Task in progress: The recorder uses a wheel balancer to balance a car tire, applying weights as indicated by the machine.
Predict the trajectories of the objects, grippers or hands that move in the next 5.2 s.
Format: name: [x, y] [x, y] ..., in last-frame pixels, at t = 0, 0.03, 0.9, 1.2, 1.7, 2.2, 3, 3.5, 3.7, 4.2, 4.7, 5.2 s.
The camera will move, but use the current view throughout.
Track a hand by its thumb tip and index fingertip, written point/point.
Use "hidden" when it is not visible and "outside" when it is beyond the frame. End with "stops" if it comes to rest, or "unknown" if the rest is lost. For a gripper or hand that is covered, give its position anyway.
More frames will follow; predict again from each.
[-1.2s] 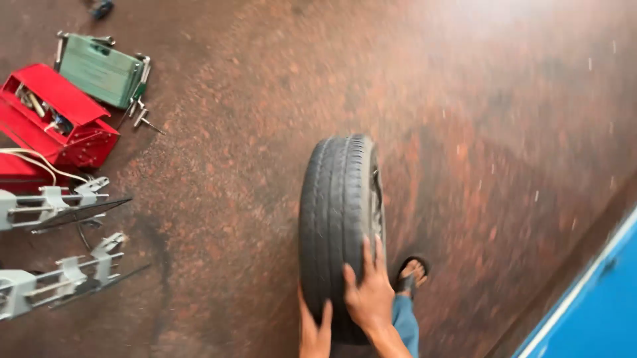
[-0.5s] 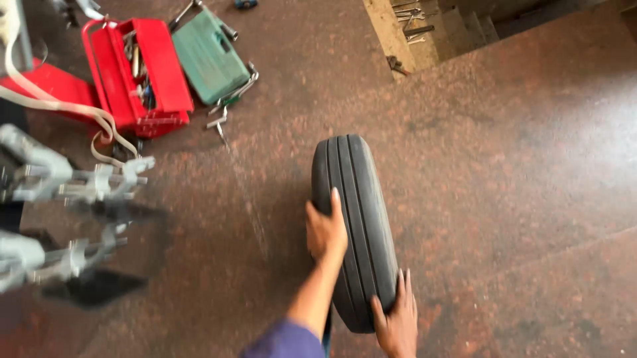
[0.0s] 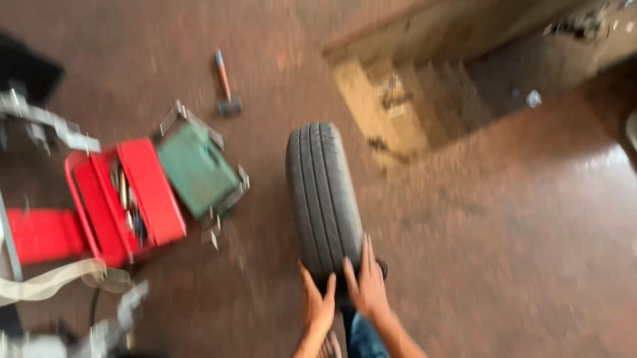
car tire on dusty steel rim: [324, 207] [324, 204] [328, 103] [331, 54] outside outside outside outside outside outside outside hidden
left hand: [333, 274]/[300, 260] [331, 269]/[298, 256] [323, 131]/[302, 106] [290, 169]/[275, 138] [342, 105]/[326, 86] [377, 12]/[339, 6] outside outside outside [282, 27]/[279, 35] [282, 19]/[281, 26] [278, 24]/[280, 31]
right hand: [347, 263]/[369, 237] [346, 267]/[367, 243] [330, 198]/[351, 191] [373, 53]/[379, 72] [393, 44]/[413, 51] outside outside [276, 184]/[282, 198] [280, 156]/[286, 167] [190, 205]/[186, 212] [146, 94]/[150, 106] [183, 186]/[181, 198]

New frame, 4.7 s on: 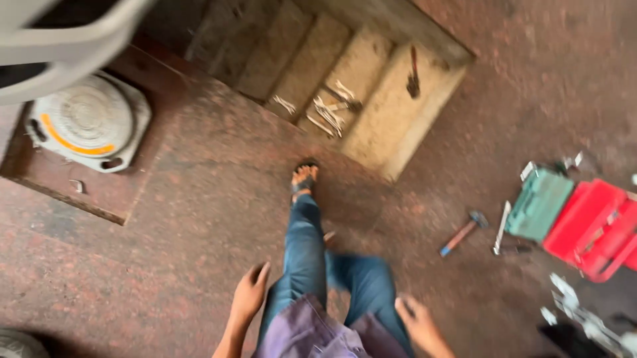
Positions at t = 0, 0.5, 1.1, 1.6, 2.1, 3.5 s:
left hand: [266, 269]/[264, 266] [303, 264]/[297, 259] [281, 256]/[276, 255] [249, 171]/[223, 160] [244, 179]/[229, 166] [248, 166]/[236, 156]
right hand: [398, 310]/[398, 302] [447, 236]/[449, 232] [399, 159]/[398, 155] [368, 146]/[368, 144] [346, 146]/[343, 144] [354, 120]/[354, 119]

